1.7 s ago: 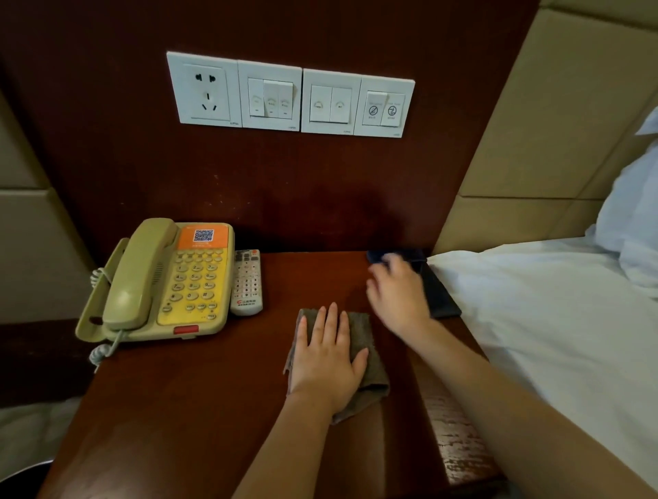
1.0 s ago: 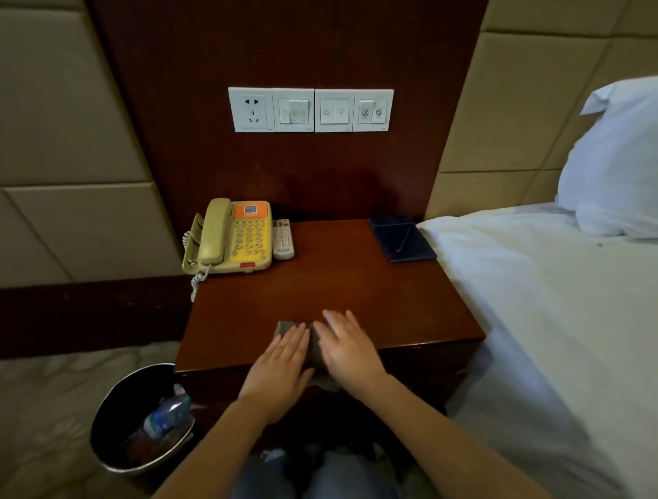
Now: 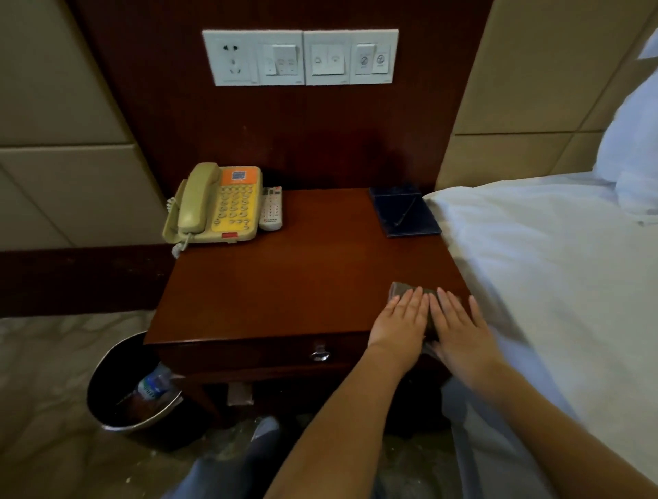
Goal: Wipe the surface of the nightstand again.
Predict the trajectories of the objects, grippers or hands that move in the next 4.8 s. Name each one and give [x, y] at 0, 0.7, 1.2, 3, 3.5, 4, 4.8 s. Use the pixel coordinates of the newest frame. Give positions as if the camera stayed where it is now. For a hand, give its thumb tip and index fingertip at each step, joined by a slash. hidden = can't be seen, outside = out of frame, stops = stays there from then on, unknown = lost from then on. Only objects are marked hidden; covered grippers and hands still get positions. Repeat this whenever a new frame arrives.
gray-brown cleaning cloth: [422, 319] [175, 339] [269, 332] hidden hidden [444, 336] [191, 332]
left hand: [419, 331]/[425, 288] [172, 355]/[179, 302] [246, 373]/[269, 317] [415, 351]/[429, 309] [274, 351]/[281, 313] [232, 341]/[243, 304] [111, 357]/[114, 317]
right hand: [421, 335]/[436, 303] [187, 350]/[185, 304] [297, 353]/[289, 316] unknown

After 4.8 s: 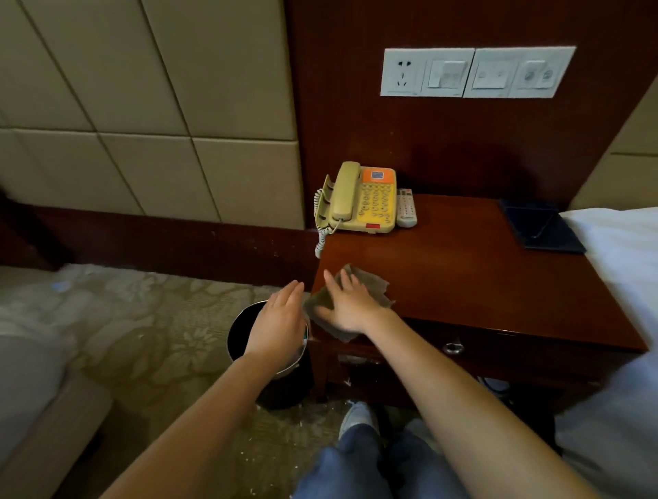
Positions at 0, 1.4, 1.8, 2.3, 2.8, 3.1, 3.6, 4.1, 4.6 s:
gray-brown cleaning cloth: [350, 300] [342, 333] [447, 339] [382, 312] [418, 306] [520, 317] [610, 324] [455, 284] [379, 259]
left hand: [300, 306]/[300, 276] [300, 318]/[304, 325] [430, 331]/[432, 340] [368, 297]/[364, 315] [429, 321]/[421, 284] [527, 339]/[534, 295] [616, 359]/[637, 319] [488, 296]/[458, 265] [402, 262]/[385, 238]
right hand: [313, 305]/[327, 268] [394, 298]/[388, 277] [557, 315]/[549, 302] [568, 333]/[565, 312] [564, 340]/[568, 312] [587, 323]/[579, 302] [636, 304]/[651, 288] [487, 300]/[495, 292] [446, 283]/[455, 263]

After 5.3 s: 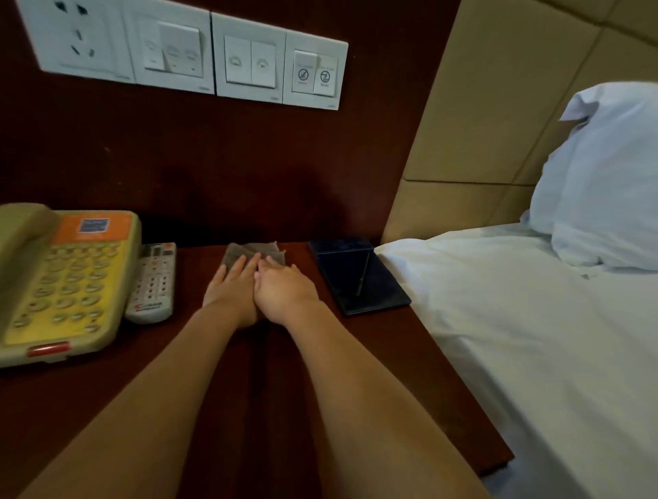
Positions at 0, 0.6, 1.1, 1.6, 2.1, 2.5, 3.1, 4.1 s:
gray-brown cleaning cloth: [254, 268] [246, 264] [248, 422] [249, 409] [255, 268] [254, 267] [237, 443] [263, 312]
left hand: [267, 296]/[265, 252] [260, 291]/[244, 250] [267, 477]/[245, 388] [249, 424]/[242, 365] [258, 274]/[246, 250] [257, 276]/[245, 252] [242, 486]/[226, 411] [262, 332]/[252, 296]
right hand: [260, 272]/[262, 254] [249, 270]/[257, 256] [249, 455]/[259, 389] [257, 426]/[267, 364] [262, 274]/[269, 252] [261, 274]/[268, 254] [244, 488]/[256, 406] [269, 330]/[277, 297]

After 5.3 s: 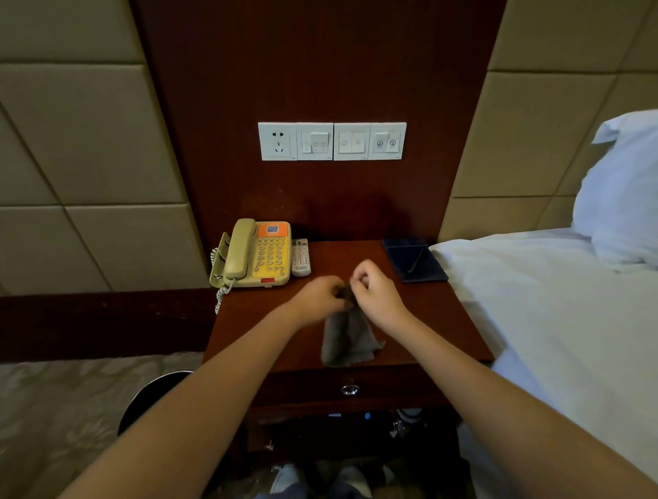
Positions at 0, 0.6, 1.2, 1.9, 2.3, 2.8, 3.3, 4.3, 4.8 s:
gray-brown cleaning cloth: [349, 329] [302, 271] [290, 269] [350, 275] [313, 293] [310, 263] [296, 314] [356, 263] [278, 233]
left hand: [352, 303]/[353, 298] [277, 187]/[276, 168] [238, 102]/[222, 120] [397, 143]/[376, 144] [287, 117]/[320, 125] [262, 103]/[301, 113] [289, 163]/[304, 166] [275, 157]/[284, 157] [222, 18]/[284, 86]
right hand: [353, 278]/[353, 283] [356, 255]/[361, 257] [368, 153]/[364, 173] [369, 101]/[365, 118] [360, 99]/[337, 91] [348, 175]/[347, 153] [332, 202]/[315, 201] [382, 140]/[395, 138] [380, 30]/[357, 40]

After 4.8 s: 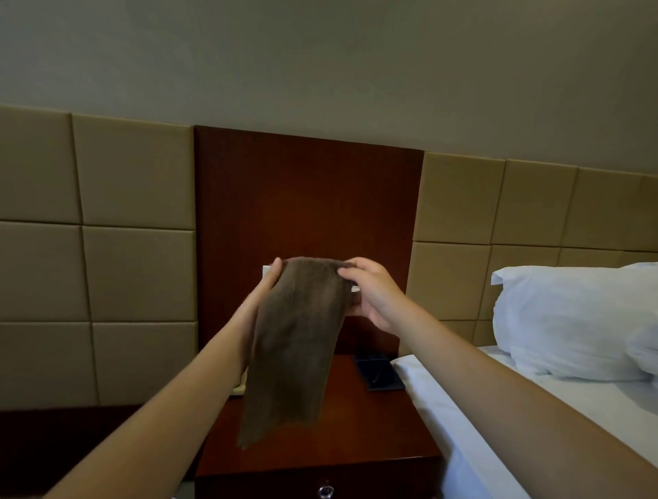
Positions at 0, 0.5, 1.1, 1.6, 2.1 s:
gray-brown cleaning cloth: [294, 345] [312, 330] [300, 350] [253, 411] [225, 453]
left hand: [281, 261]/[299, 278] [300, 293]/[313, 298] [280, 314]/[272, 313] [240, 380]/[237, 388] [212, 434]/[212, 425]
right hand: [338, 268]/[330, 270] [347, 287]/[330, 322] [326, 308]/[331, 296] [285, 370]/[285, 378] [254, 420]/[251, 412]

